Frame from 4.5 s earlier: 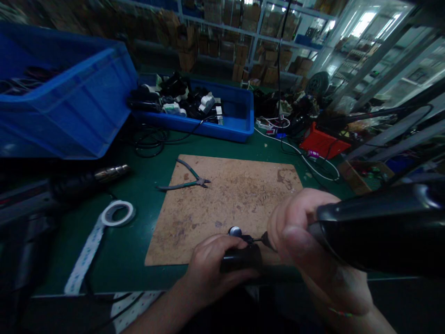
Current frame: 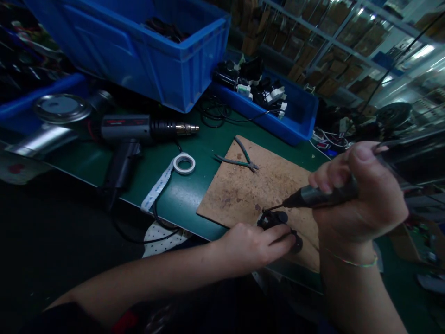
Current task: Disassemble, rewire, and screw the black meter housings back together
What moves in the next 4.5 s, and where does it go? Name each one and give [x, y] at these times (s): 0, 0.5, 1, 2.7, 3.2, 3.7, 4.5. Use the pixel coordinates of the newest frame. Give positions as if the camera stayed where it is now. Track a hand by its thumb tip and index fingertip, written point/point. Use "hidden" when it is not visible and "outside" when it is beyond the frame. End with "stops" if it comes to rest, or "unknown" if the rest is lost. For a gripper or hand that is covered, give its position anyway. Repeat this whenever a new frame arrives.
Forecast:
electric screwdriver: [351, 186] [342, 185] [417, 207] hidden hidden outside hidden
black and white meter housing: [278, 228] [276, 226] [280, 229] [294, 242] [294, 242] [283, 235] [284, 233]
left hand: [276, 248]/[294, 240] [278, 244]/[294, 240] [269, 244]/[293, 239] [291, 250]/[299, 244] [292, 253]/[296, 248] [275, 246]/[289, 226] [277, 243]/[288, 225]
right hand: [353, 151]/[357, 164] [326, 165]/[328, 170] [442, 186]/outside unknown

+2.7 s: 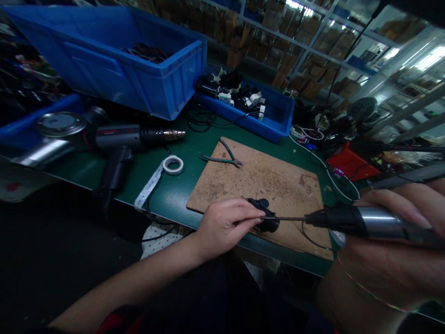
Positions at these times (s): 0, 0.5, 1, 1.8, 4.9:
electric screwdriver: hidden hidden [342, 232] hidden [294, 210]
left hand: [260, 220]/[266, 214] [262, 222]/[265, 219] [256, 226]/[266, 207] [257, 224]/[266, 207] [261, 232]/[249, 181]

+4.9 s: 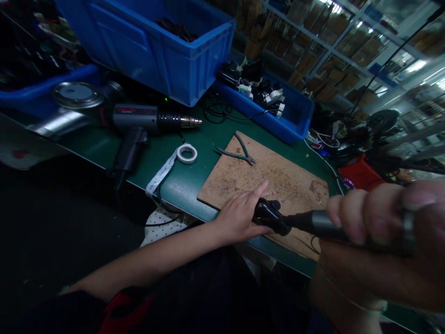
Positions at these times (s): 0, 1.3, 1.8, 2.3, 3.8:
electric screwdriver: [375, 230] [374, 182] outside hidden [413, 254]
black and white meter housing: [270, 215] hidden [272, 217] [276, 194] [303, 164]
right hand: [413, 196]/[412, 211] [310, 214]/[279, 178] outside unknown

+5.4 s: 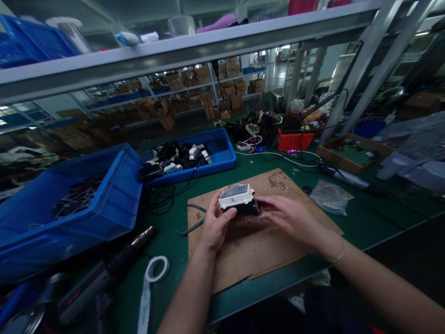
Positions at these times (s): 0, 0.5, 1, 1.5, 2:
black and white meter housing: [238, 201] [245, 206] [239, 203] stops
round black end cap: [258, 208] [266, 213] [260, 210] stops
left hand: [236, 210]/[227, 189] [246, 221]/[232, 192] [235, 210]/[227, 190] stops
right hand: [266, 214]/[256, 199] [265, 210]/[268, 220] [263, 218]/[257, 200] stops

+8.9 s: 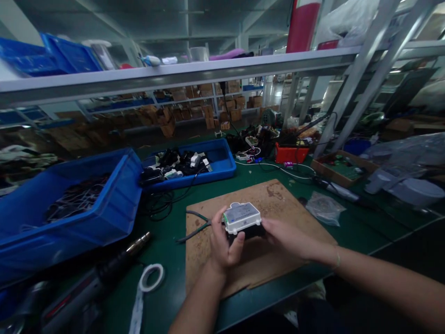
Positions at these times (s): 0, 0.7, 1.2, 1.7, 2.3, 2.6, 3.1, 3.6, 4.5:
black and white meter housing: [243, 222] [262, 223] [229, 211] [206, 206] [224, 207] [226, 209] [229, 212] stops
round black end cap: [302, 200] [302, 200] hidden hidden [276, 221] [259, 218] [247, 219] stops
left hand: [242, 231]/[225, 208] [248, 231]/[231, 203] [210, 205]/[226, 204] [191, 204]/[207, 201] [211, 204]/[216, 202] [216, 209]/[218, 201] [227, 215]/[222, 201] [230, 215]/[221, 201] [232, 212]/[223, 204]
right hand: [260, 224]/[260, 239] [268, 206]/[249, 212] [287, 194]/[281, 182] [295, 195]/[293, 187] [277, 227]/[274, 217] [265, 227]/[259, 211] [253, 230]/[248, 212] [249, 228]/[247, 218] [255, 228]/[249, 214]

